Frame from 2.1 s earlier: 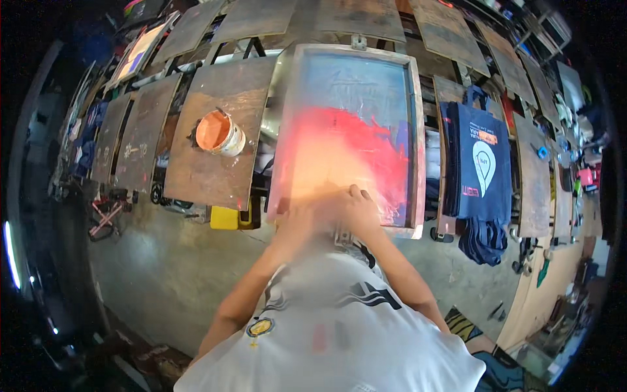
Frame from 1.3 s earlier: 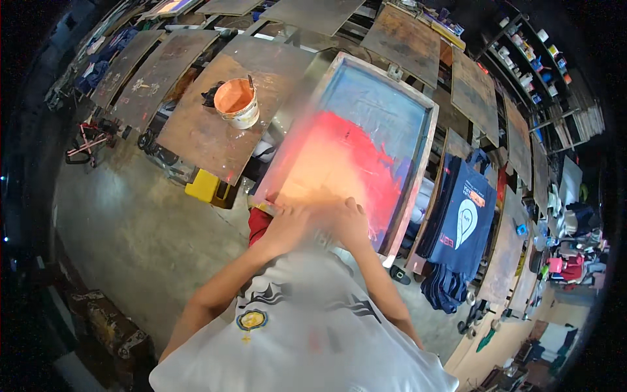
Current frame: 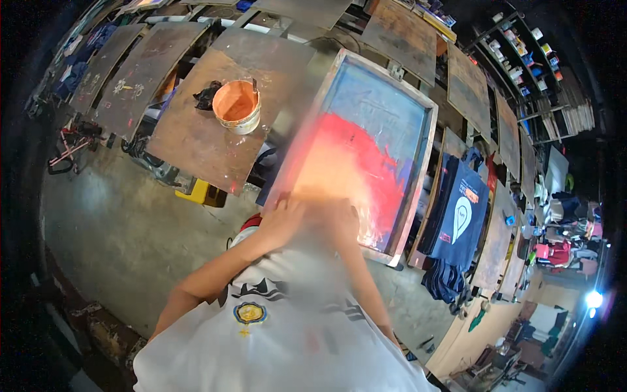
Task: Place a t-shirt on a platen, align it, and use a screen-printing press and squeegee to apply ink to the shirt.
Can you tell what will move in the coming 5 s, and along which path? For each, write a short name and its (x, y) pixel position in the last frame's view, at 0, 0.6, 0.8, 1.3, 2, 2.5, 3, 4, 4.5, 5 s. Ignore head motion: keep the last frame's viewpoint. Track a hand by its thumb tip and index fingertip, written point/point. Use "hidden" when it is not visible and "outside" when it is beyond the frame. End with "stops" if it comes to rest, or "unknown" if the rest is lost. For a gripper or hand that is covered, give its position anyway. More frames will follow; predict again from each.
wooden squeegee: (316, 207) (312, 215) (314, 204) (308, 214) (307, 211) (310, 208) (310, 195) (316, 207) stops
left hand: (301, 226)/(300, 209) (293, 229)/(297, 211) (294, 220)/(299, 203) (289, 227)/(295, 209) (287, 222)/(295, 203) (291, 223)/(300, 203) (299, 216)/(301, 195) (310, 228)/(307, 211) stops
right hand: (330, 219)/(326, 207) (320, 227)/(318, 215) (323, 219)/(323, 204) (321, 226)/(320, 211) (316, 225)/(315, 213) (321, 220)/(321, 209) (318, 209)/(321, 201) (335, 212)/(333, 209) (334, 215)/(333, 209) (335, 220)/(333, 210)

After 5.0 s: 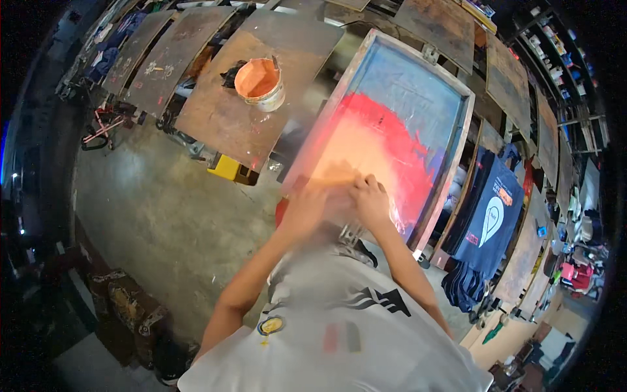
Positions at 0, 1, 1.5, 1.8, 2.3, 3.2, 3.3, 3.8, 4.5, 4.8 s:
wooden squeegee: (337, 191) (338, 187) (334, 188) (342, 173) (333, 182) (333, 183) (329, 181) (385, 184) (367, 165) (352, 156)
left hand: (325, 212)/(325, 194) (326, 189)/(326, 178) (320, 192)/(320, 178) (328, 174)/(331, 159) (319, 188)/(320, 174) (322, 197)/(320, 184) (312, 195)/(314, 186) (374, 180)/(386, 171) (356, 156)/(375, 153) (342, 153)/(357, 140)
right hand: (354, 206)/(353, 195) (350, 199)/(356, 194) (346, 210)/(351, 197) (349, 192)/(357, 180) (347, 196)/(352, 187) (350, 182)/(345, 173) (343, 180)/(337, 171) (382, 210)/(394, 199) (355, 184)/(371, 182) (348, 179)/(364, 174)

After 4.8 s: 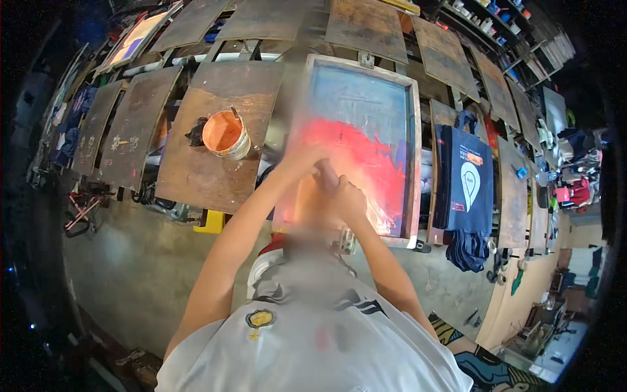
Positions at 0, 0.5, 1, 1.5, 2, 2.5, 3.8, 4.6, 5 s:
wooden squeegee: (327, 175) (373, 185) (347, 167) (311, 171) (374, 179) (336, 173) (340, 173) (320, 194) (326, 207)
left hand: (318, 175)/(327, 160) (362, 181)/(374, 177) (334, 169)/(339, 151) (305, 180)/(298, 164) (361, 177)/(372, 163) (322, 168)/(333, 156) (331, 167)/(343, 157) (306, 209)/(308, 189) (312, 219)/(314, 201)
right hand: (330, 197)/(343, 187) (357, 208)/(377, 202) (347, 183)/(363, 171) (328, 180)/(327, 165) (375, 200)/(387, 189) (333, 192)/(346, 185) (329, 191)/(349, 187) (331, 208)/(336, 194) (335, 220)/(341, 208)

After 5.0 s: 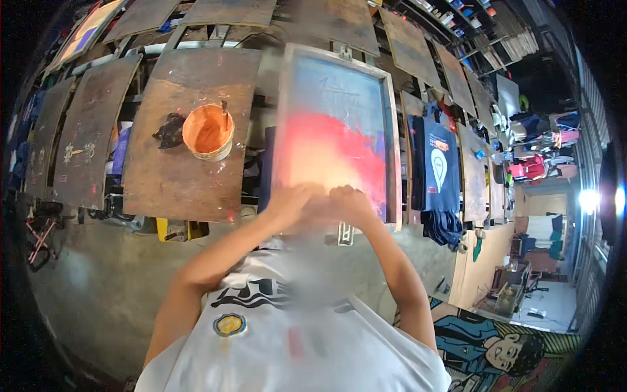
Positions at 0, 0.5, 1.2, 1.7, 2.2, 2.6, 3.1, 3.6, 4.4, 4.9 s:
wooden squeegee: (322, 201) (316, 185) (308, 184) (306, 198) (333, 207) (323, 199) (299, 168) (312, 189) (338, 164) (310, 154)
left hand: (311, 215)/(312, 196) (304, 190)/(303, 178) (297, 190)/(297, 177) (293, 210)/(297, 199) (324, 228)/(328, 217) (308, 218)/(311, 204) (298, 175)/(290, 163) (298, 204)/(299, 192) (329, 153)/(338, 149) (300, 161)/(299, 146)
right hand: (330, 213)/(335, 200) (327, 195)/(332, 183) (327, 188)/(325, 180) (320, 201)/(322, 193) (348, 212)/(347, 206) (339, 202)/(338, 193) (313, 160)/(312, 154) (327, 189)/(326, 185) (345, 176)/(353, 177) (327, 162)/(329, 158)

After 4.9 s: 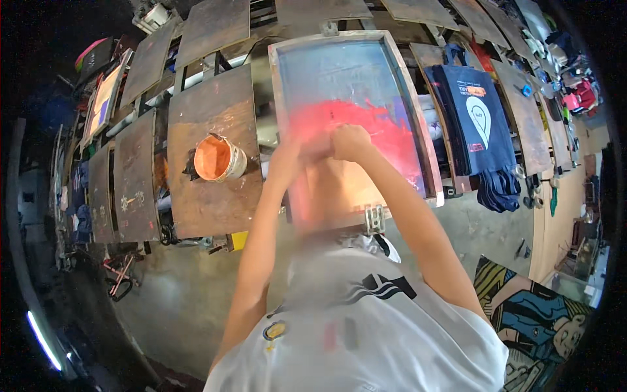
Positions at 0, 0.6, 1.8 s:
wooden squeegee: (316, 149) (321, 190) (351, 135)
left hand: (308, 159)/(300, 145) (314, 202)/(305, 197) (332, 134)/(347, 120)
right hand: (338, 150)/(341, 146) (330, 175)/(329, 169) (355, 160)/(366, 147)

